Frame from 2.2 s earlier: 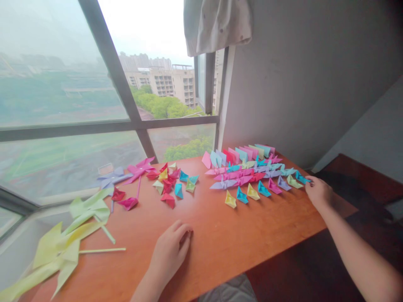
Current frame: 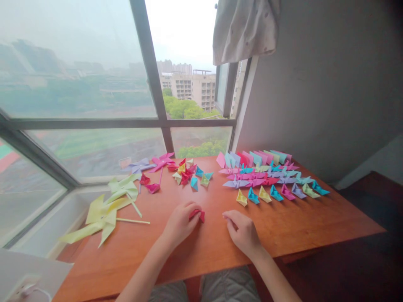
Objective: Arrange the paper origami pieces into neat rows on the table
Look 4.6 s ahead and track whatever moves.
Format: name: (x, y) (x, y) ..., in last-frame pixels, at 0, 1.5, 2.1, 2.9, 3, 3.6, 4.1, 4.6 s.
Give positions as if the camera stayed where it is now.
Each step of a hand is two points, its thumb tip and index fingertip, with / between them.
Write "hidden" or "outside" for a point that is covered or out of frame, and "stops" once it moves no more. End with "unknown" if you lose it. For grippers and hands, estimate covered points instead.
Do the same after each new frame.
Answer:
red paper boat: (200, 216) (200, 219) (201, 221) (206, 231) (206, 232) (257, 209) (253, 205) (253, 206)
left hand: (198, 214)/(202, 213) (197, 217)/(200, 216) (196, 216)/(200, 215) (202, 224)/(207, 225) stops
right hand: (231, 220)/(222, 217) (224, 221)/(217, 217) (223, 221)/(216, 216) (211, 237)/(207, 231) (212, 239)/(206, 234) (261, 217)/(258, 213) (258, 212)/(256, 209) (257, 213)/(257, 205)

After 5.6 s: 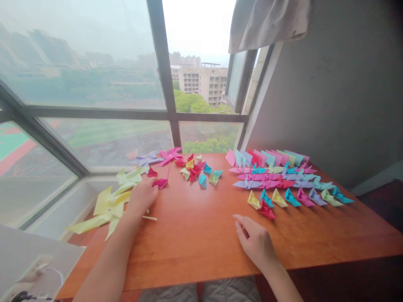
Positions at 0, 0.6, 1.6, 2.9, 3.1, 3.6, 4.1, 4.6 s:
magenta paper boat: (161, 183) (215, 226) (286, 209) (279, 208) stops
blue paper boat: (202, 180) (202, 180) (202, 180) (202, 180) (202, 180) (204, 177) (207, 185) (225, 231)
left hand: (156, 185)/(159, 182) (204, 227)/(212, 229) (209, 231)/(216, 230) (208, 229)/(215, 229) (202, 211)/(209, 204) (209, 186)/(211, 178) (205, 189)/(209, 186) (223, 227)/(228, 221)
right hand: (239, 225)/(233, 219) (234, 236)/(228, 225) (295, 222)/(292, 220) (279, 219)/(276, 211) (252, 227)/(246, 219) (240, 229)/(233, 226) (240, 228)/(234, 226) (237, 238)/(229, 229)

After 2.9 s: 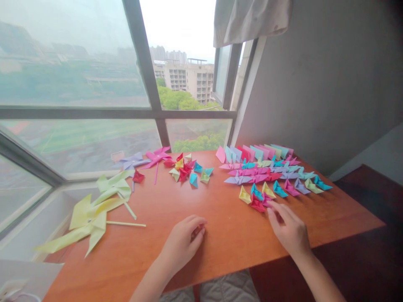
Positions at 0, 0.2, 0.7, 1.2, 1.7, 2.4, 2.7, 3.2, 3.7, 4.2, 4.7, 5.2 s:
blue paper boat: (193, 180) (193, 180) (195, 176) (197, 185) (217, 230) (264, 203) (286, 201) (282, 200) stops
light green paper boat: (205, 178) (205, 178) (205, 178) (205, 178) (205, 178) (205, 178) (205, 178) (205, 178) (205, 178) (205, 178) (206, 177) (212, 184)
left hand: (200, 230)/(208, 229) (194, 212)/(200, 204) (200, 186)/(201, 177) (196, 189)/(200, 186) (216, 226)/(220, 220) (213, 228)/(216, 225) (213, 229)/(216, 227) (213, 229)/(217, 228) (213, 229)/(217, 228) (213, 228)/(217, 228) (206, 186)/(206, 186) (205, 186)/(206, 189)
right hand: (269, 212)/(266, 205) (244, 223)/(238, 215) (233, 226)/(226, 224) (233, 225)/(226, 223) (230, 236)/(222, 228) (277, 220)/(274, 217) (297, 211)/(294, 208) (290, 209)/(287, 204) (290, 208)/(287, 202) (284, 208)/(282, 200) (234, 221)/(226, 216) (235, 219)/(228, 215)

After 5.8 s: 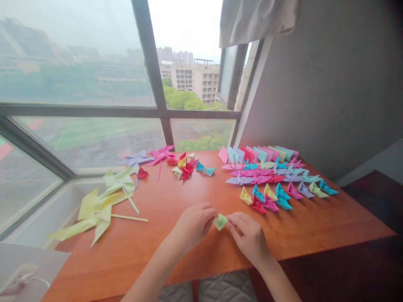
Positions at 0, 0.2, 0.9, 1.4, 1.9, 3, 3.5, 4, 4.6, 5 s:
light green paper boat: (220, 221) (223, 215) (302, 202) (294, 202) stops
light green paper boat: (177, 172) (177, 172) (177, 172) (177, 172) (177, 172) (178, 172) (178, 184) (213, 217) (217, 216) (264, 199)
left hand: (212, 217)/(217, 221) (203, 217)/(210, 213) (186, 224)/(189, 223) (185, 224)/(189, 224) (186, 224)/(190, 224) (179, 177)/(181, 173) (178, 180)/(181, 180) (215, 205)/(216, 209) (215, 204)/(214, 214) (201, 199)/(202, 203)
right hand: (231, 223)/(225, 218) (236, 225)/(230, 223) (312, 211)/(309, 208) (303, 208)/(300, 204) (297, 205)/(294, 198) (226, 217)/(220, 217) (226, 218)/(219, 215) (227, 224)/(219, 218) (228, 222)/(222, 219) (275, 211)/(272, 207)

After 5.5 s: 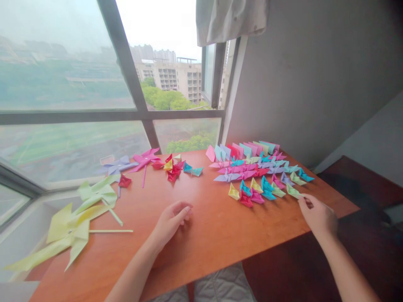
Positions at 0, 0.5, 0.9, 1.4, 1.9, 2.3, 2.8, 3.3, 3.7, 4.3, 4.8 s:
red paper boat: (173, 177) (173, 177) (173, 177) (173, 177) (171, 179) (189, 201) (204, 220) (281, 190) (306, 191) (298, 187) (299, 188)
left hand: (192, 208)/(193, 209) (192, 210)/(193, 210) (193, 209)/(193, 209) (177, 188)/(178, 188) (168, 184)/(171, 184) (178, 201)/(183, 203) (192, 219)/(199, 212) (192, 217)/(196, 213) (192, 216)/(196, 214) stops
right hand: (300, 199)/(300, 198) (295, 197)/(295, 194) (286, 193)/(286, 187) (217, 217)/(211, 213) (218, 217)/(212, 215) (217, 217)/(212, 211) (216, 220)/(212, 219) (289, 198)/(288, 195) (316, 197)/(314, 196) (307, 191)/(305, 191) (294, 188)/(293, 184)

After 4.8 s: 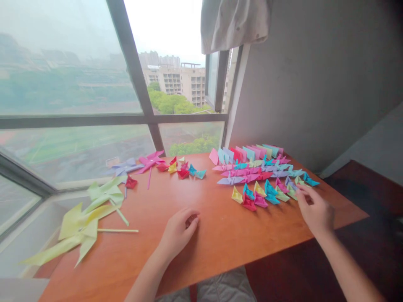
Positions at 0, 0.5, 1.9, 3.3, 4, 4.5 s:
red paper boat: (183, 173) (183, 173) (198, 210) hidden (316, 191) (314, 189)
left hand: (197, 219)/(201, 218) (185, 200)/(189, 197) (192, 214)/(194, 218) (187, 227)/(191, 221) stops
right hand: (298, 192)/(297, 188) (218, 214)/(212, 211) (218, 212)/(214, 208) unknown

